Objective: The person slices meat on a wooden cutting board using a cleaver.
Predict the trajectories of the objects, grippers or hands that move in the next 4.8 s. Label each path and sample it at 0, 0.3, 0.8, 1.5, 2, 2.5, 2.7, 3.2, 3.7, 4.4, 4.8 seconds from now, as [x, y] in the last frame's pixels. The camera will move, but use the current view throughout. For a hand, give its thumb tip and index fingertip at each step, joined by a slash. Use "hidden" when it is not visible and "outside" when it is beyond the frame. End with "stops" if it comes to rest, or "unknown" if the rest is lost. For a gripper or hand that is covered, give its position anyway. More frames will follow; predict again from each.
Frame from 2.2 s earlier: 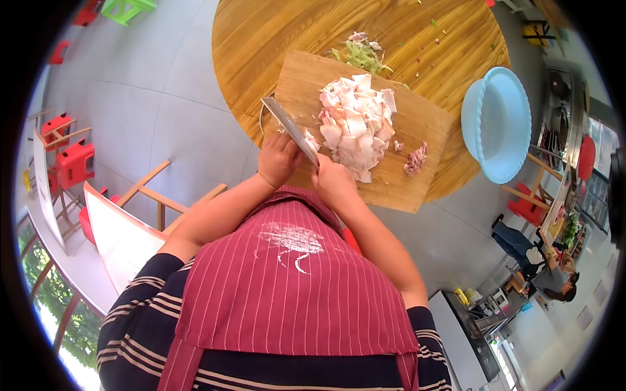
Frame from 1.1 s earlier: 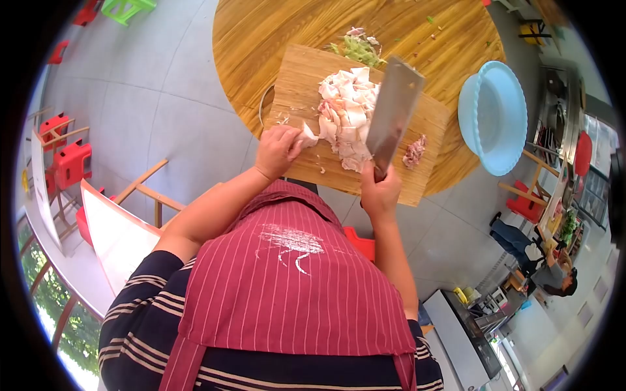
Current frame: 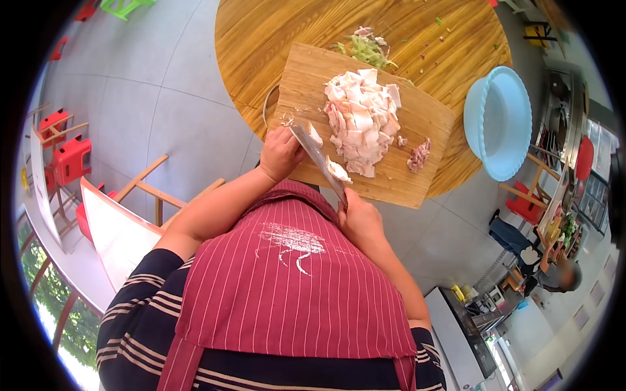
steel cleaver with wooden handle: [319, 161] [301, 135] [302, 129] [313, 120] [347, 130] [344, 105] [334, 127] [312, 111] [314, 155] [307, 138] [321, 155]
right hand: [341, 205]/[346, 194] [328, 178]/[332, 169] [327, 170]/[330, 159] [326, 151]/[331, 150] [353, 173]/[358, 164] [337, 142]/[339, 147] [339, 166]/[344, 156] [327, 146]/[327, 143] [333, 197]/[338, 187] [329, 179]/[330, 169] [339, 194]/[340, 185]

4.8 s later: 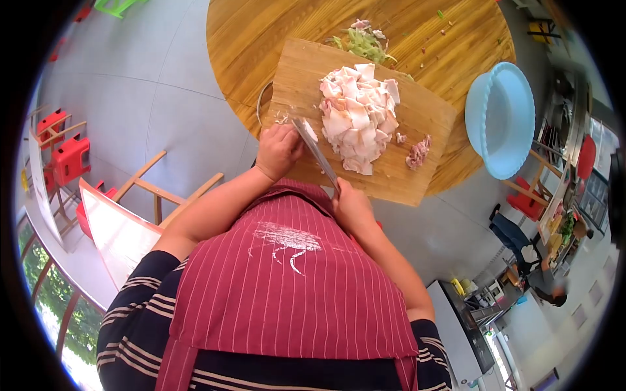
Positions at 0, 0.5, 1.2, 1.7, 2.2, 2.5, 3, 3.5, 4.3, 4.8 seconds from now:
steel cleaver with wooden handle: [317, 153] [342, 116] [302, 123] [309, 153] [298, 133] [299, 128] [305, 131] [361, 116] [331, 110] [315, 154]
right hand: [335, 193]/[337, 183] [339, 156]/[340, 158] [321, 163]/[324, 157] [328, 199]/[334, 190] [320, 175]/[323, 169] [319, 173]/[323, 164] [324, 174]/[327, 166] [345, 160]/[345, 165] [326, 153]/[330, 152] [335, 198]/[340, 191]

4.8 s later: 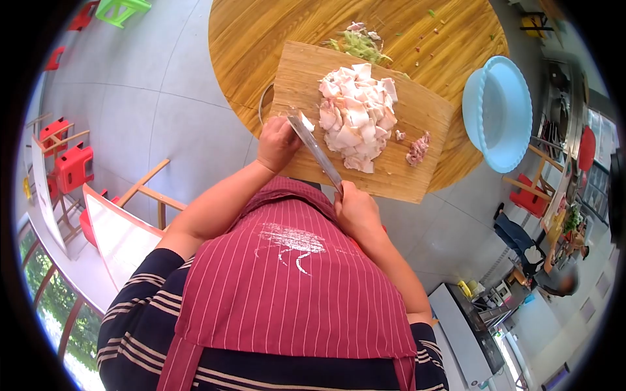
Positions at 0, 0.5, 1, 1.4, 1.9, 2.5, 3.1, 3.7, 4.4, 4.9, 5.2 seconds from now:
steel cleaver with wooden handle: [316, 152] [291, 116] [293, 114] [302, 121] [333, 145] [299, 130] [312, 144] [340, 113] [308, 121] [310, 147] [308, 145]
right hand: [337, 195]/[342, 189] [319, 159]/[323, 157] [318, 156]/[321, 152] [320, 164]/[324, 158] [336, 177]/[340, 171] [319, 174]/[325, 166] [330, 186]/[331, 177] [331, 152]/[332, 155] [320, 154]/[323, 152] [327, 194]/[333, 186] [326, 191]/[331, 184]

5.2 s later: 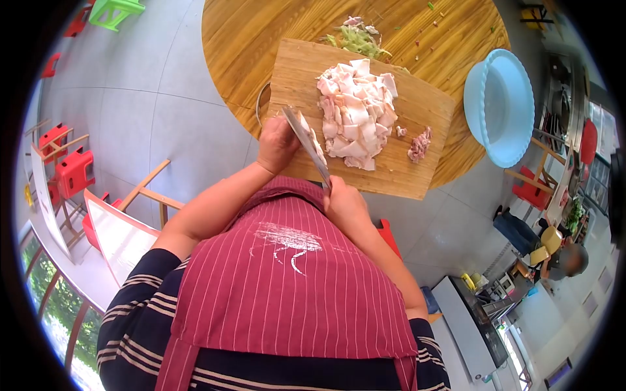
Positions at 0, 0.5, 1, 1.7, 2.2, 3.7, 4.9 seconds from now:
steel cleaver with wooden handle: [307, 145] [310, 143] [308, 138] [317, 141] [290, 121] [311, 136] [312, 145]
right hand: [327, 190]/[332, 184] [328, 187]/[332, 183] [326, 183]/[330, 175] [327, 174]/[333, 163] [315, 167]/[319, 158] [331, 177]/[336, 170] [332, 186]/[333, 181]

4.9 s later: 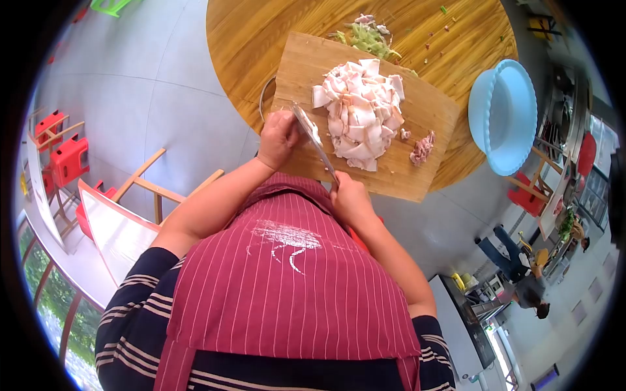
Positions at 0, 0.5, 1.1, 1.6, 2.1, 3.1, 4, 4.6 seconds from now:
steel cleaver with wooden handle: [316, 143] [341, 111] [308, 128] [308, 136] [289, 108] [296, 106] [287, 106] [295, 109]
right hand: [334, 186]/[335, 180] [342, 150]/[343, 152] [323, 172]/[325, 162] [328, 178]/[332, 172] [312, 157]/[316, 149] [315, 142]/[317, 138] [310, 155]/[312, 144] [315, 156]/[316, 146]

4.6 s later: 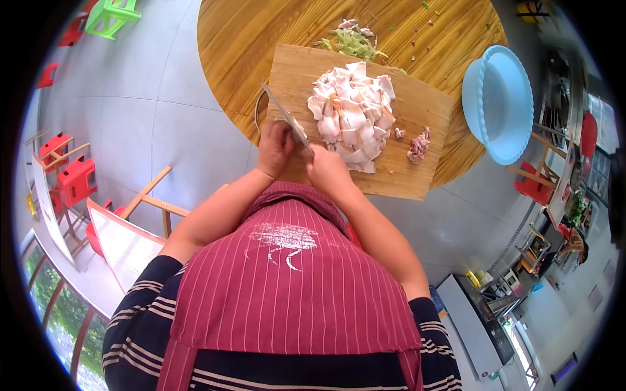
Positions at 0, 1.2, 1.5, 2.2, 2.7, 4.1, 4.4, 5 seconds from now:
steel cleaver with wooden handle: [288, 118] [288, 131] [302, 146] [297, 131] [328, 119] [294, 145] [288, 136] [336, 120]
chunk of pale pork belly: [292, 130] [291, 132] [293, 131] [296, 130] [296, 133] [294, 153] stops
left hand: [289, 134]/[289, 125] [293, 136]/[292, 124] [290, 135]/[291, 123] [293, 135]/[293, 127] [292, 136]/[291, 129] [296, 154]/[296, 148] [291, 147]/[291, 141] [291, 156]/[288, 145]
right hand: [311, 161]/[311, 152] [310, 178]/[315, 170] [321, 192]/[325, 183] [315, 175]/[317, 165] [333, 167]/[336, 157] [310, 191]/[314, 180] [305, 182]/[309, 170] [339, 159]/[343, 161]

